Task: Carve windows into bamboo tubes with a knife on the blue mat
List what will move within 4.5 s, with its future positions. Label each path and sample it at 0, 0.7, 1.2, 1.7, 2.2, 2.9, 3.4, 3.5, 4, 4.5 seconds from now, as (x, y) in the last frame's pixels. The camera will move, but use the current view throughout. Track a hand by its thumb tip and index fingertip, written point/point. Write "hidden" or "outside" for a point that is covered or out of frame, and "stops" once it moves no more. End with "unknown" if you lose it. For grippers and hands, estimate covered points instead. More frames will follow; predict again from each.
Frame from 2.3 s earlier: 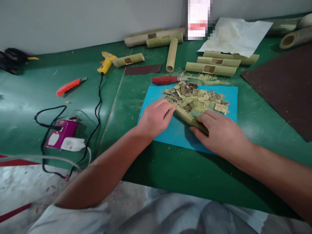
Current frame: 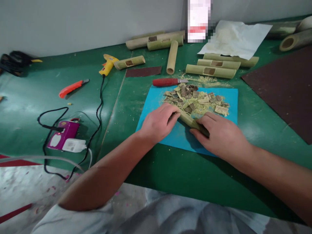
small sandpaper piece: (177, 112) (175, 112) (173, 111) (173, 114) (173, 111) (172, 108) (171, 106) stops
left hand: (169, 114)/(170, 114) (173, 120)/(176, 119) (164, 113)/(168, 112) (165, 115)/(170, 112) (164, 113)/(168, 111) (170, 120)/(176, 119) (161, 108)/(166, 104) (161, 108)/(166, 106) (160, 108)/(162, 109) (162, 107)/(163, 108)

